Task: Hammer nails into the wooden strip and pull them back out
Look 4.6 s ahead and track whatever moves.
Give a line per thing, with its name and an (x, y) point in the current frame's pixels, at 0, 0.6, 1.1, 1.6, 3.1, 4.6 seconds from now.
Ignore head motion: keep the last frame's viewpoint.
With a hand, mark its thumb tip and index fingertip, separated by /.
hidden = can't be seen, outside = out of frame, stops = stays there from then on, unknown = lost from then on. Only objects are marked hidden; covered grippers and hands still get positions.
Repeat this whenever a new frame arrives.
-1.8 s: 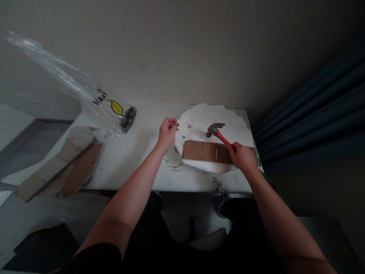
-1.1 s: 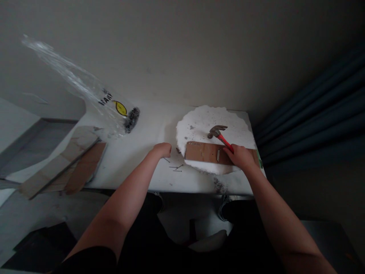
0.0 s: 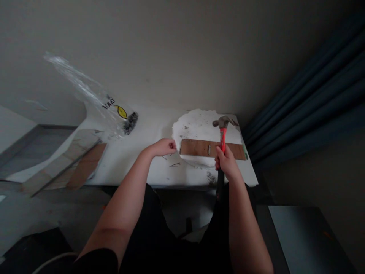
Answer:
claw hammer with red and black handle: (222, 150) (216, 155) (214, 157) (213, 158) (213, 158) (207, 151)
thin metal nail: (175, 148) (185, 128) (185, 128) (186, 130) (194, 136) (194, 137)
left hand: (175, 151)/(174, 151) (185, 130)/(184, 129) (186, 131)/(184, 130) (187, 132)/(186, 130) (194, 138)/(195, 136) (195, 140)/(193, 135)
right hand: (216, 148)/(216, 149) (210, 157)/(210, 155) (208, 159)/(208, 156) (208, 160)/(209, 158) (207, 160)/(209, 158) (204, 151)/(202, 156)

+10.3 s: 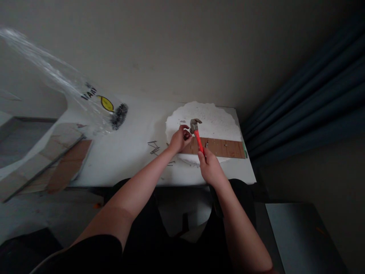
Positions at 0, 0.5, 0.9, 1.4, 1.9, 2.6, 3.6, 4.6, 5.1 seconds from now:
claw hammer with red and black handle: (202, 151) (202, 152) (203, 152) (202, 151) (201, 154) (199, 155) (207, 153) (210, 155) (210, 154)
left hand: (191, 139)/(189, 130) (191, 139)/(189, 130) (188, 139)/(188, 129) (185, 138)/(187, 128) (185, 138)/(187, 128) (185, 137)/(187, 128) (191, 142)/(192, 139) (188, 142)/(178, 138) (187, 143)/(181, 139)

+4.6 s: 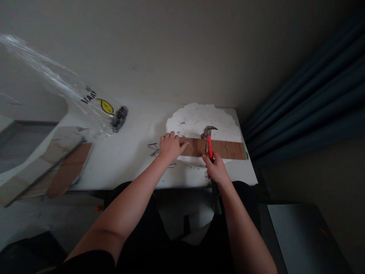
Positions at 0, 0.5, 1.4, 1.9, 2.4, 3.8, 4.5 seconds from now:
left hand: (188, 143)/(179, 140) (188, 145)/(181, 140) (189, 145)/(184, 140) (186, 143)/(181, 141) (179, 140)/(179, 140) (184, 141)/(184, 140) (192, 140)/(191, 141)

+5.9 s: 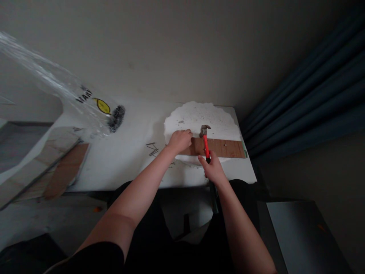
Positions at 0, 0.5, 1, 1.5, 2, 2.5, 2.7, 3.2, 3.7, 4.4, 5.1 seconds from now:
claw hammer with red and black handle: (208, 155) (195, 144) (170, 143) (171, 145) stops
left hand: (189, 139)/(190, 139) (195, 136)/(198, 138) (169, 128)/(173, 130) (172, 131)/(173, 132) (172, 132)/(173, 135) stops
right hand: (199, 156)/(203, 155) (192, 148)/(194, 141) (192, 139)/(192, 141) stops

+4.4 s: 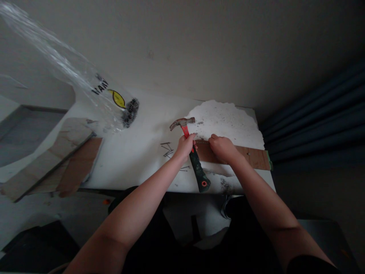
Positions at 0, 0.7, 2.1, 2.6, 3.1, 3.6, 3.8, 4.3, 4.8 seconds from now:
claw hammer with red and black handle: (193, 151) (193, 150) (183, 151) stops
left hand: (196, 134)/(194, 139) (196, 134)/(194, 139) (190, 130)/(190, 134) (191, 131)/(190, 135) stops
right hand: (213, 143)/(212, 145) (213, 143)/(212, 144) (192, 177)/(189, 171) (201, 172)/(201, 173) (211, 144)/(211, 146) stops

